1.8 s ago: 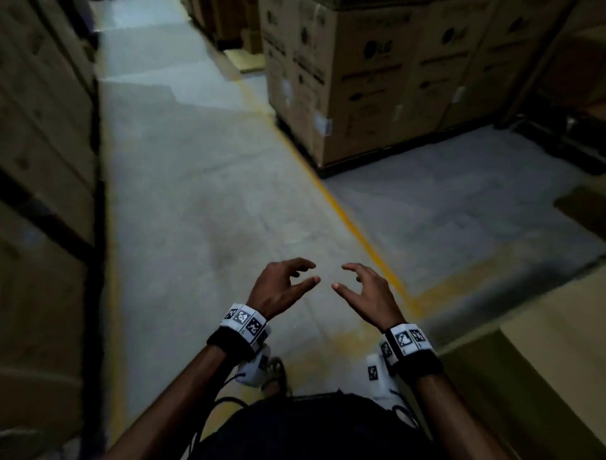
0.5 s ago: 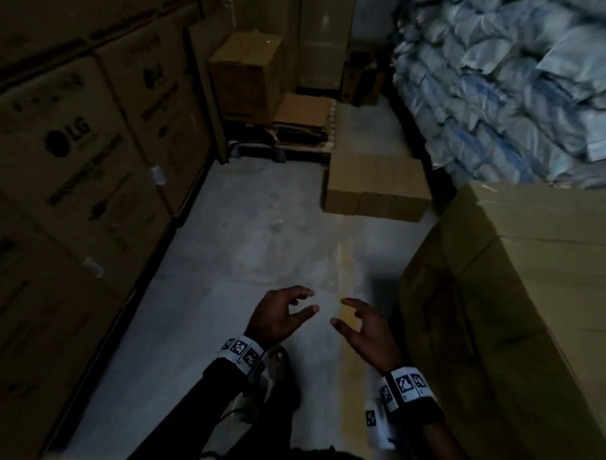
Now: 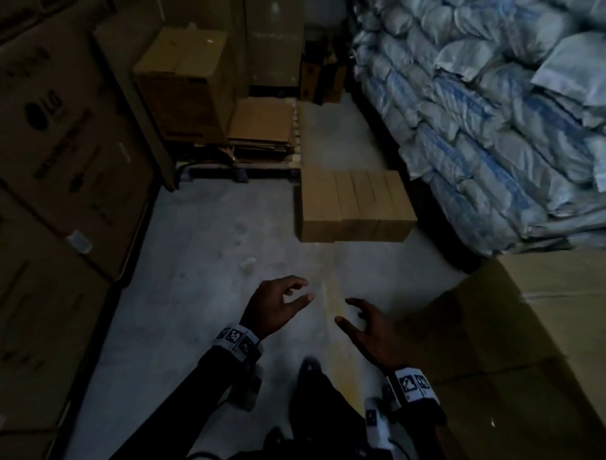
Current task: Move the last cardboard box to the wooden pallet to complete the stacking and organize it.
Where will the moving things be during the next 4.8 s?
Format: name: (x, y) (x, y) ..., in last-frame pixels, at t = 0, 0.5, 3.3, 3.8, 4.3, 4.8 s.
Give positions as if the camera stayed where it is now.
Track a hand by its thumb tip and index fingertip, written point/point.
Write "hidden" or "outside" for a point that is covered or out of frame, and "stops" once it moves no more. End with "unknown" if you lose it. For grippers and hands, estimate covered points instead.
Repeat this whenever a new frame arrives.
long cardboard box with clear tape: (320, 204) (320, 204) (316, 157) (363, 74) (479, 51) outside
left hand: (312, 297)/(308, 286) (306, 191)/(301, 187) (317, 143)/(300, 154) (339, 71)/(332, 57) (382, 46)/(398, 21) (444, 131)/(513, 83)
right hand: (337, 316)/(345, 299) (328, 192)/(336, 191) (326, 143)/(337, 138) (352, 65)/(373, 53) (396, 46)/(439, 26) (458, 138)/(568, 129)

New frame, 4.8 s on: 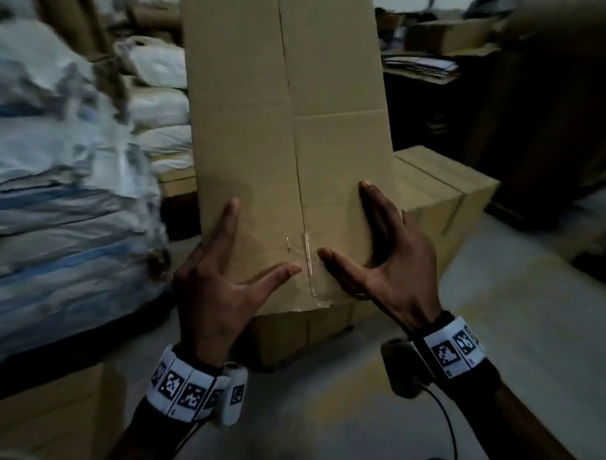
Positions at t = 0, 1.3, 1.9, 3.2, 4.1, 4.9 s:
long cardboard box with clear tape: (292, 152) outside outside (516, 84) (415, 78) (347, 74)
left hand: (295, 272)/(231, 203) outside/(590, 135) outside (526, 95)/(505, 91) (427, 82)/(410, 84) (358, 77)/(348, 80)
right hand: (326, 256)/(370, 182) outside outside (529, 94)/(524, 89) (426, 83)/(415, 80) (356, 77)/(341, 77)

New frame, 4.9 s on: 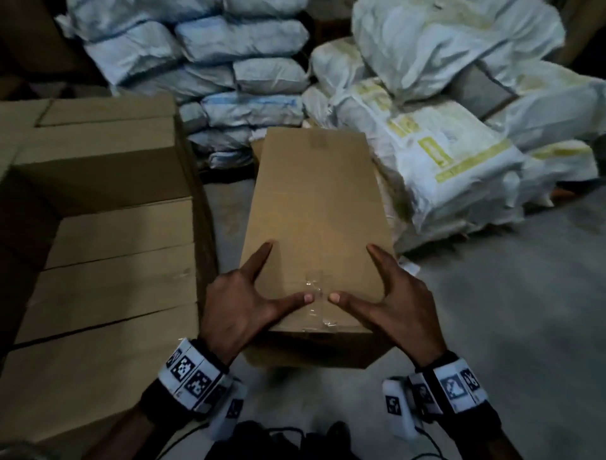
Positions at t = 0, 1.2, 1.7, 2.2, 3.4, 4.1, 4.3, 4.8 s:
long cardboard box with clear tape: (316, 230) (144, 182) (133, 178) (139, 182) (108, 183) stops
long cardboard box with dull clear tape: (99, 142) (99, 142) (99, 142) (99, 142) (99, 142) (99, 142) (99, 142) (131, 96)
left hand: (314, 293)/(272, 237) (187, 173)/(142, 190) (185, 149)/(153, 171) (215, 165)/(171, 174) (183, 184)/(141, 178) (181, 189)/(143, 181) (183, 189)/(144, 182) (188, 164)/(155, 155)
right hand: (335, 294)/(371, 240) (191, 164)/(173, 154) (175, 148)/(156, 146) (208, 158)/(177, 155) (180, 156)/(156, 158) (180, 154)/(159, 156) (180, 155)/(159, 155) (174, 123)/(167, 117)

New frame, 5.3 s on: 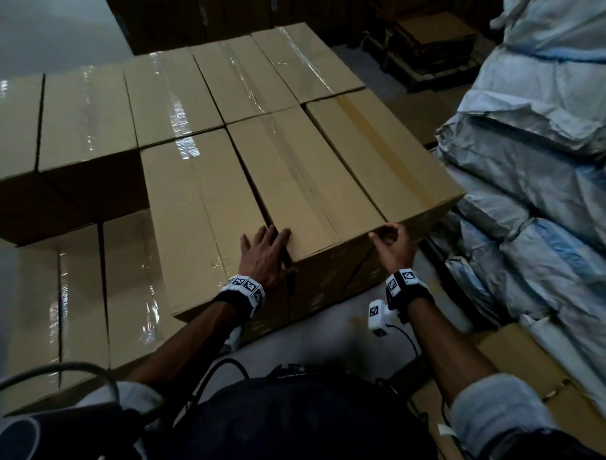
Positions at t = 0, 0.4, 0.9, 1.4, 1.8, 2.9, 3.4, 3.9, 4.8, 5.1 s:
long cardboard box with brown tape: (382, 152) (382, 152) (382, 152) (382, 152) (382, 152) (394, 147) (403, 144) (411, 141) (367, 165) hidden
left hand: (298, 268)/(286, 227) (296, 270)/(284, 227) (299, 267)/(281, 229) (302, 267)/(282, 230) (298, 263)/(281, 228) (396, 229)/(377, 187) (394, 232)/(374, 187) (394, 232)/(378, 200) (197, 323)/(177, 305) outside
right hand: (370, 234)/(384, 226) (368, 236)/(382, 227) (376, 235)/(383, 230) (418, 215)/(423, 215) (428, 226)/(434, 227) (456, 184)/(437, 197) (459, 179)/(439, 193) (470, 175)/(445, 193) (200, 306)/(196, 289) outside

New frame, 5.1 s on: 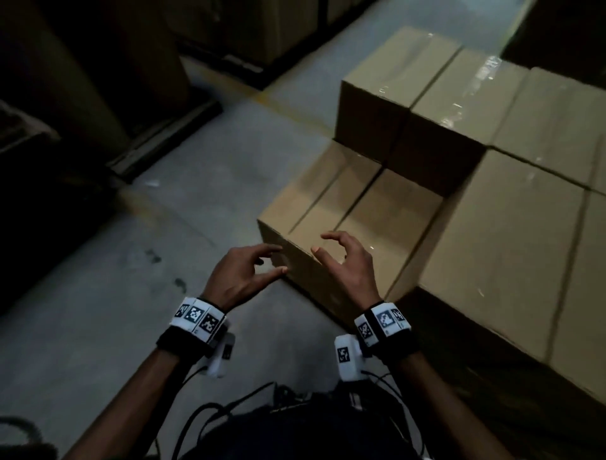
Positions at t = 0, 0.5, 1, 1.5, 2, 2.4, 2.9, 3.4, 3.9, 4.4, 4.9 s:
left hand: (288, 269)/(283, 248) (186, 154)/(186, 151) (173, 64)/(177, 68) (218, 10)/(221, 9) outside outside outside outside outside outside outside
right hand: (315, 248)/(321, 237) (203, 143)/(211, 138) (184, 52)/(191, 51) outside outside outside outside outside/(566, 1) outside outside outside

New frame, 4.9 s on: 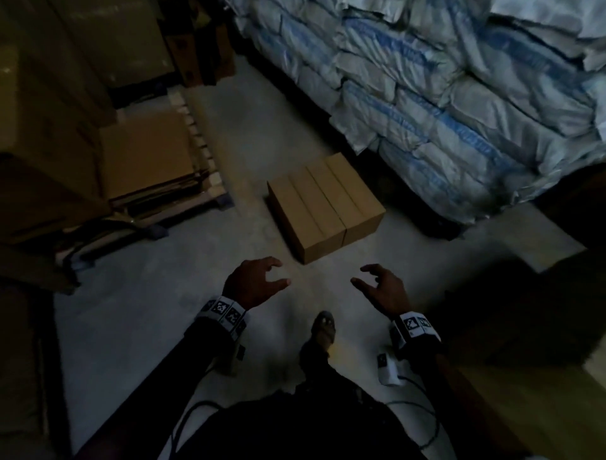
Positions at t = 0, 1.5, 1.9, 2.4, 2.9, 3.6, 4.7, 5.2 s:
long cardboard box with clear tape: (305, 213) (307, 219) (296, 219) (300, 227) (291, 182) (323, 53) hidden hidden
left hand: (293, 280)/(282, 266) (319, 240)/(306, 229) (305, 236)/(288, 243) (297, 248)/(291, 243) (288, 192)/(271, 181) (294, 78)/(277, 57) unknown
right hand: (352, 279)/(360, 271) (331, 228)/(341, 227) (319, 235)/(330, 231) (309, 221)/(319, 211) (292, 178)/(307, 170) (313, 62)/(348, 38) unknown

